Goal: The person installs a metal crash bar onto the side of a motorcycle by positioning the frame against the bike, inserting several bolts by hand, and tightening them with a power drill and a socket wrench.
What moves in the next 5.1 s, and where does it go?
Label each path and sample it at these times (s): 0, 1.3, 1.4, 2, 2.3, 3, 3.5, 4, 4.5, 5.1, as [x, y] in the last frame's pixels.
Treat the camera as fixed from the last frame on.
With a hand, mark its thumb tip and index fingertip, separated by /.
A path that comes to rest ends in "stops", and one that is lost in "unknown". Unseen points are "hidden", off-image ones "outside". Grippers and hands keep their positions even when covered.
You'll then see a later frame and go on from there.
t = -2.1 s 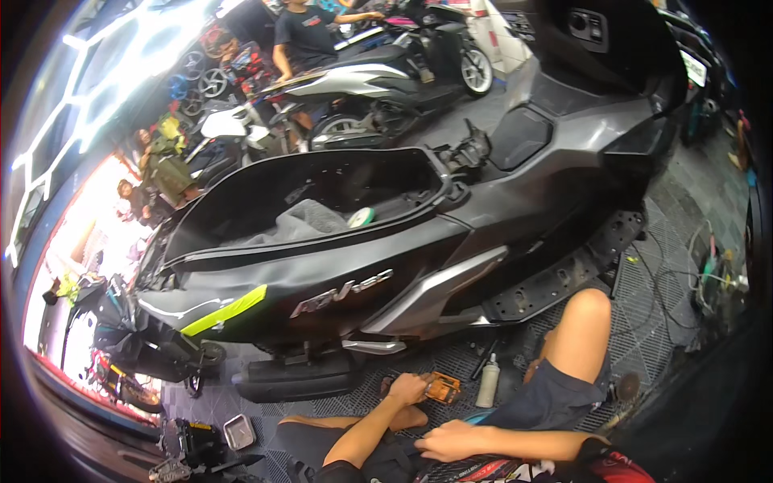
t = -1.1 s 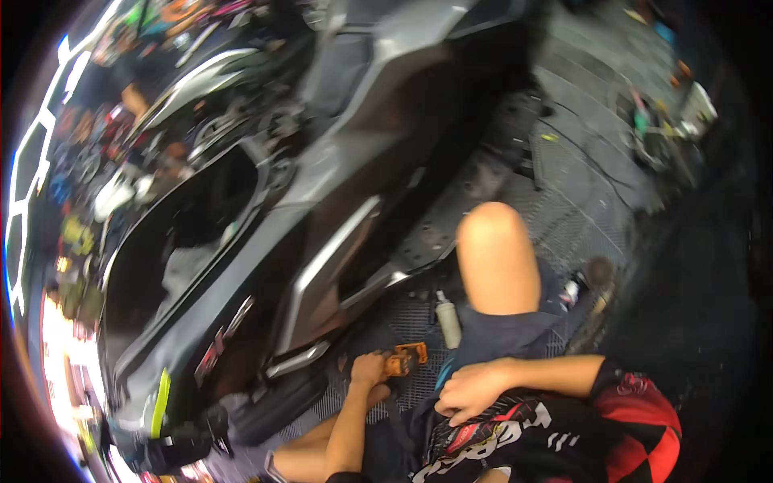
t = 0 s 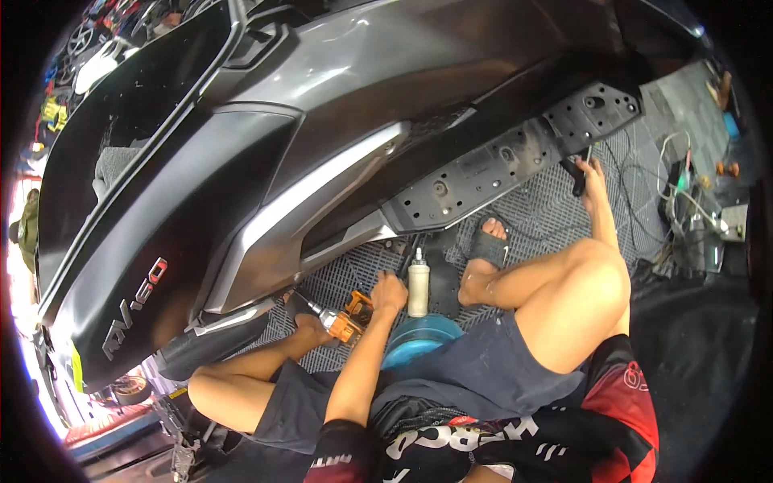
black metal crash bar: [570, 175] [559, 239] [555, 244] [579, 252] [573, 247] [569, 240] [587, 222] [583, 208] [584, 183] [588, 172]
flat black footboard panel: [442, 275] [442, 275] [442, 275] [482, 255] [453, 309] [321, 309] [340, 304] [354, 300] [364, 297] [364, 297]
left hand: [404, 277]/[395, 276] [405, 355]/[391, 343] [406, 365]/[391, 355] [498, 274]/[482, 275] [486, 334]/[472, 326] [405, 289]/[402, 287] [417, 278]/[409, 297] [435, 289]/[426, 281] [450, 250]/[440, 241] [449, 246]/[438, 239]
right hand: [579, 155]/[584, 150] [672, 210]/[668, 209] [680, 216]/[674, 213] [696, 235]/[696, 243] [689, 222]/[690, 220] [716, 216]/[720, 203] [745, 188]/[744, 183] unknown

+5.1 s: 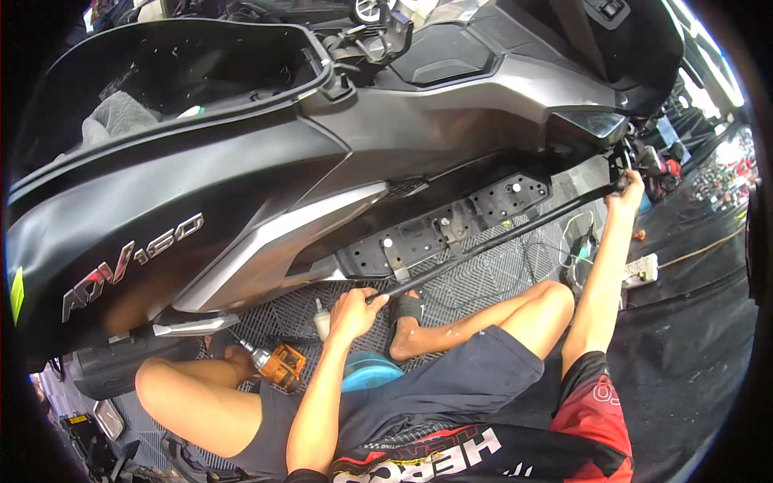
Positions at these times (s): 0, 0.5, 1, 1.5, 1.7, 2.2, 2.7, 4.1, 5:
black metal crash bar: [501, 240] [495, 242] [492, 243] [495, 240] [490, 240] [480, 248] [482, 246] [470, 249] [512, 232]
left hand: [385, 295]/[373, 291] [382, 299]/[373, 305] [379, 294]/[371, 295] [379, 287]/[367, 287] [379, 285]/[365, 288] [409, 310]/[384, 292] [266, 71]/[223, 88] [300, 360]/[253, 357] [389, 284]/[370, 301]
right hand: [626, 164]/[625, 164] [627, 172]/[621, 175] [620, 174]/[618, 171] [620, 154]/[610, 155] [624, 151]/[609, 148] [610, 152]/[597, 161] [611, 151]/[596, 149] [620, 166]/[614, 157] [621, 158]/[604, 165]

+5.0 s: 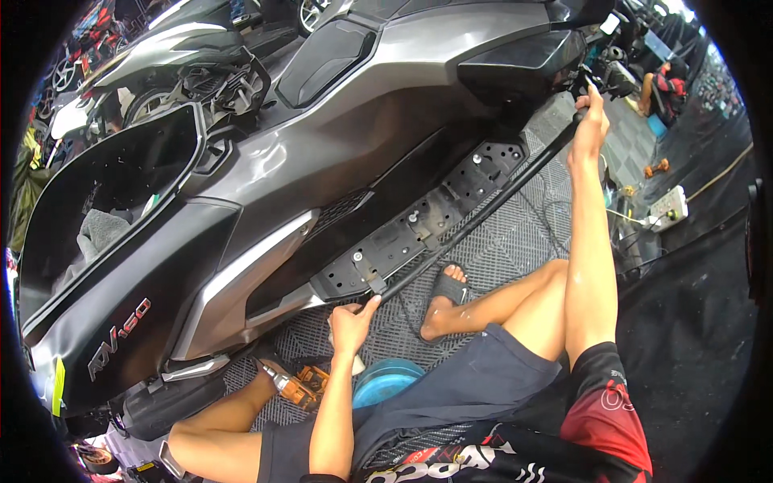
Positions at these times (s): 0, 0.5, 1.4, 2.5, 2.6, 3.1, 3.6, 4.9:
black metal crash bar: [483, 215] [485, 217] [343, 299] [357, 316] [340, 322] [384, 285] [422, 271] [461, 240]
orange cordless impact drill: [302, 388] [302, 388] [302, 388] [294, 388] [306, 389] [320, 385] [324, 385] [309, 385]
left hand: [377, 296]/[365, 315] [378, 295]/[364, 316] [379, 305]/[373, 300] [393, 299]/[391, 291] [390, 302]/[387, 294] [385, 303]/[381, 294] [389, 307]/[386, 297] [385, 310]/[381, 303]
right hand: [594, 83]/[578, 100] [588, 84]/[575, 98] [608, 82]/[594, 83] [280, 381]/[288, 374] [279, 380]/[289, 369] [271, 378]/[283, 371] [283, 383]/[291, 378] [587, 231]/[570, 217]

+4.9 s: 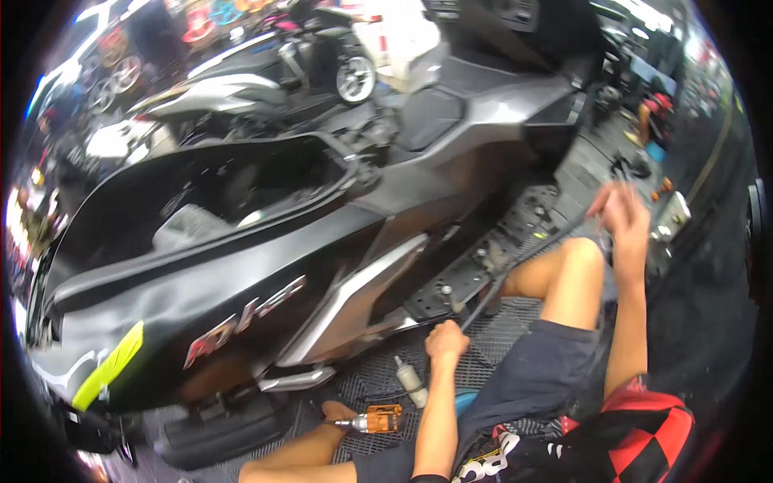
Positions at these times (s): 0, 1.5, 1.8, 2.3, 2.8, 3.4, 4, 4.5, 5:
black metal crash bar: [525, 257] [520, 293] [492, 302] [449, 346] stops
orange cordless impact drill: [377, 420] [377, 420] [377, 420] [377, 420] [395, 414] [392, 411] [398, 411] [405, 400] [425, 414]
left hand: [458, 335]/[452, 331] [461, 378]/[445, 378] [459, 379]/[445, 375] [400, 418]/[395, 422] [363, 425]/[369, 405] [381, 419]/[371, 404] [387, 422]/[371, 411] [357, 414]/[345, 416] [429, 402]/[429, 409]
right hand: [615, 211]/[604, 209] [574, 210]/[577, 208] [556, 213]/[555, 212] [550, 222]/[548, 224] [553, 260]/[555, 255] [401, 418]/[387, 396] [408, 417]/[392, 397] [414, 406]/[410, 381] [403, 425]/[396, 419]

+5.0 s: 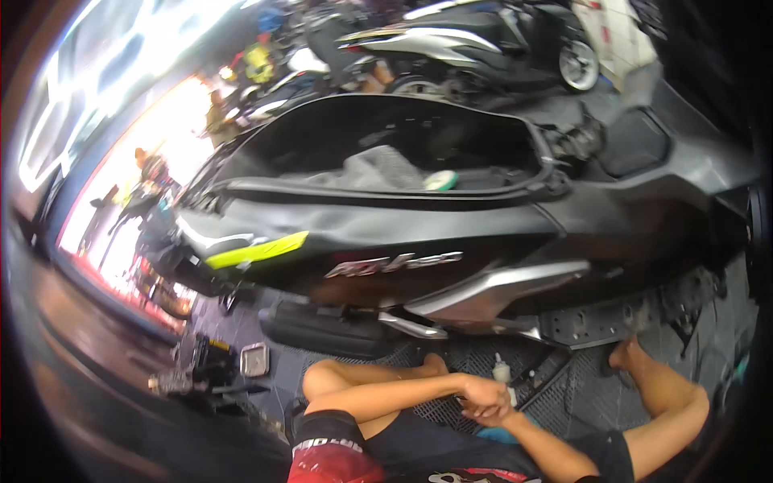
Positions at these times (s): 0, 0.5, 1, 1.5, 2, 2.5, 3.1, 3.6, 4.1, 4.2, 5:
black metal crash bar: [556, 374] [556, 374] [661, 310] [608, 332] [633, 359] [659, 350] [657, 321] [661, 317] [677, 313] [678, 314] [666, 310]
orange cordless impact drill: [486, 413] [471, 392] stops
left hand: [495, 406]/[490, 411] [533, 379]/[515, 370] [515, 376]/[503, 384] [513, 375]/[510, 381] [537, 372]/[542, 395] [540, 360]/[535, 379] [571, 325]/[551, 337] [576, 323]/[562, 337] [574, 321]/[561, 335] [574, 322]/[562, 334] [589, 357]/[581, 346]
right hand: [463, 410]/[462, 402] [693, 360]/[696, 367] [679, 319]/[685, 310] [683, 326]/[687, 320] [730, 345]/[734, 340] unknown

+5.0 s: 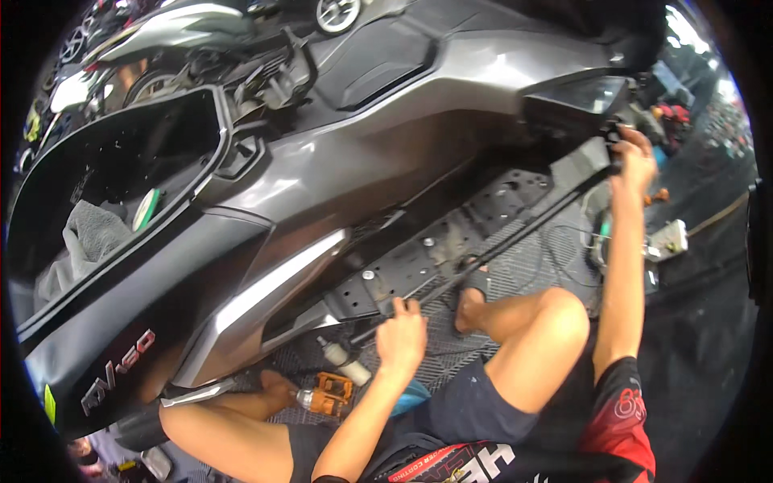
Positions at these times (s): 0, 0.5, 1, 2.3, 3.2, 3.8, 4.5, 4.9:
black metal crash bar: [501, 245] [491, 249] [496, 243] [505, 236] [517, 224] [498, 240] [493, 247] [491, 249]
small socket wrench: hidden hidden hidden hidden hidden [429, 289] [391, 268] [393, 269]
left hand: [424, 315]/[409, 306] [442, 303]/[434, 302] [460, 281]/[457, 257] [453, 278]/[438, 232] [448, 285]/[446, 253] [392, 327]/[375, 331] [387, 328]/[384, 323] [393, 329]/[387, 321]
right hand: [622, 140]/[628, 125] [642, 162]/[651, 149] [636, 145]/[641, 133] [455, 277]/[451, 268] [439, 291]/[426, 288] [445, 287]/[437, 288] [400, 269]/[399, 253] [400, 269]/[399, 254]

